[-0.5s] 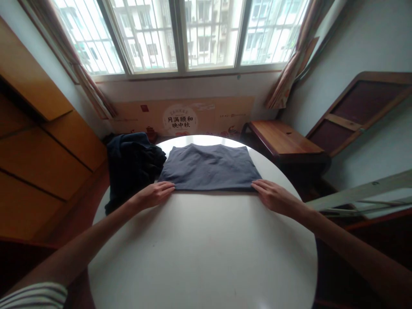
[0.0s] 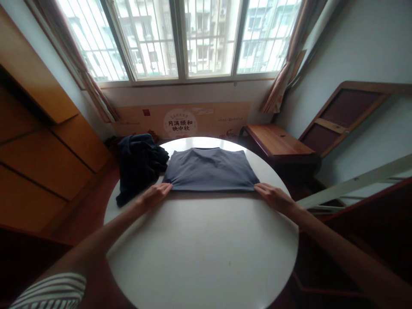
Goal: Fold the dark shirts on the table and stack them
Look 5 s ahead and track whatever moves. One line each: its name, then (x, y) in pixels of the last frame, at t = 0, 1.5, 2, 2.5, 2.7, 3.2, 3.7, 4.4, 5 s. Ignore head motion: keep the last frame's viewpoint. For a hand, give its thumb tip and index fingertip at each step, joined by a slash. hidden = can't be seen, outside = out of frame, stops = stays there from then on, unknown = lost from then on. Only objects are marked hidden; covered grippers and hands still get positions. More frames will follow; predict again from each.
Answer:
dark gray polo shirt: (211, 171) (216, 217) (214, 214) (213, 219) (213, 219) (213, 219) (213, 219) (212, 216) (200, 217)
left hand: (170, 190)/(176, 187) (165, 175)/(163, 175) (161, 173)/(160, 174) (188, 189)/(191, 181) (193, 209)/(196, 194) (193, 266)/(201, 254) (159, 271)/(171, 265) (186, 266)/(189, 264) (246, 225)/(251, 211)
right hand: (264, 192)/(253, 192) (252, 172)/(257, 170) (254, 168)/(255, 169) (225, 192)/(223, 180) (221, 219)/(216, 201) (255, 254)/(245, 236) (303, 263)/(280, 253) (276, 228)/(277, 217) (251, 182)/(254, 188)

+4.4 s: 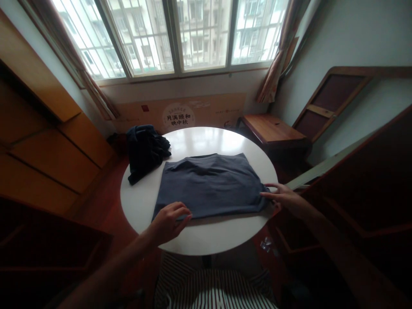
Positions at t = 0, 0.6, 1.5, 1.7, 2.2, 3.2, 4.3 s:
dark gray polo shirt: (209, 186) (199, 187) (186, 188) (184, 191) (184, 188) (183, 190) (181, 190)
left hand: (189, 216)/(191, 217) (236, 190)/(240, 180) unknown
right hand: (260, 192)/(262, 185) (240, 158)/(243, 164) (163, 162)/(163, 156) (158, 167)/(160, 162) (192, 159)/(197, 157) (193, 155)/(201, 149) (201, 220)/(200, 221)

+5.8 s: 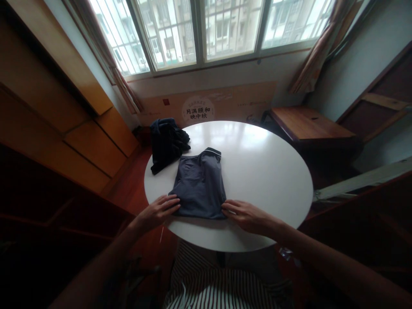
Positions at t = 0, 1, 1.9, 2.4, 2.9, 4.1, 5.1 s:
dark gray polo shirt: (200, 185) (226, 170) (223, 176) (221, 177) stops
left hand: (168, 210)/(181, 208) (198, 138)/(197, 138) (210, 196)/(214, 196) (212, 157)/(207, 159) (204, 152)/(203, 152) (211, 156)/(207, 149) (206, 159)/(208, 158)
right hand: (230, 215)/(222, 216) (241, 119)/(243, 119) (256, 201)/(242, 192) (220, 195)/(219, 195) (214, 192)/(211, 192) (241, 201)/(232, 191) (232, 199)/(224, 193)

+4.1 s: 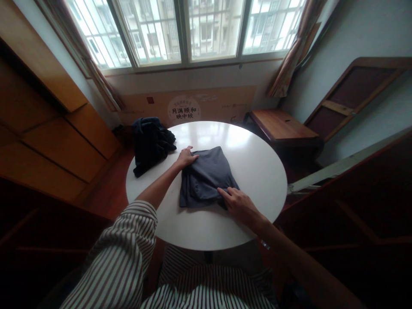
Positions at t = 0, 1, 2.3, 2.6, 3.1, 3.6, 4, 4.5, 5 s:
left hand: (197, 156)/(194, 149) (192, 159)/(194, 158) (191, 149)/(189, 145) (192, 152)/(194, 147) (199, 149)/(199, 150) (208, 158)/(208, 154) (206, 161)/(207, 154) (207, 158)/(207, 152) (208, 158)/(207, 152)
right hand: (227, 199)/(218, 190) (218, 198)/(211, 192) (193, 196)/(187, 193) (191, 198)/(187, 195) (191, 198)/(186, 195) (186, 201)/(188, 199) (205, 178)/(207, 168) (211, 207)/(210, 187) (178, 227)/(179, 196)

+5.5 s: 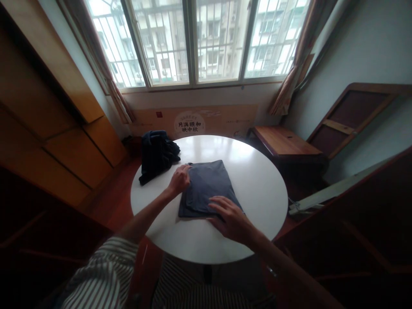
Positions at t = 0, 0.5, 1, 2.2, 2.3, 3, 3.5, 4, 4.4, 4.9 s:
dark gray polo shirt: (208, 189) (208, 189) (208, 193) (207, 176) (206, 176) (206, 176) (212, 180) (208, 188) (208, 188) (213, 190)
left hand: (187, 175)/(193, 168) (184, 199)/(199, 204) (186, 211)/(195, 209) (189, 167)/(187, 165) (193, 167)/(194, 161) (191, 185)/(199, 179) (197, 161)/(195, 158) (196, 195)/(199, 188) (185, 176)/(187, 173) (188, 179)/(190, 175)
right hand: (210, 219)/(206, 208) (246, 200)/(225, 200) (237, 212)/(227, 214) (225, 162)/(225, 159) (216, 163)/(215, 157) (216, 188)/(210, 175) (231, 159)/(234, 155) (221, 204)/(215, 189) (217, 186)/(217, 189) (185, 198)/(186, 198)

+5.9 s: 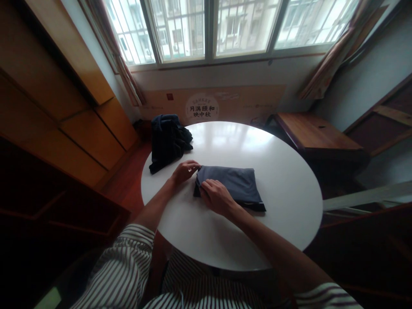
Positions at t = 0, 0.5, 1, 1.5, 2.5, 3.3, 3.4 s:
left hand: (198, 168)/(201, 168) (199, 168)/(202, 168) (197, 167)/(199, 167) (202, 168)/(197, 174) (254, 206)/(251, 198) (236, 184)/(239, 181) (228, 182)/(229, 172)
right hand: (201, 189)/(202, 193) (190, 185)/(199, 186) (198, 187)/(199, 190) (196, 188)/(197, 190) (252, 173)/(247, 168) (244, 165)/(243, 163) (238, 171)/(239, 163)

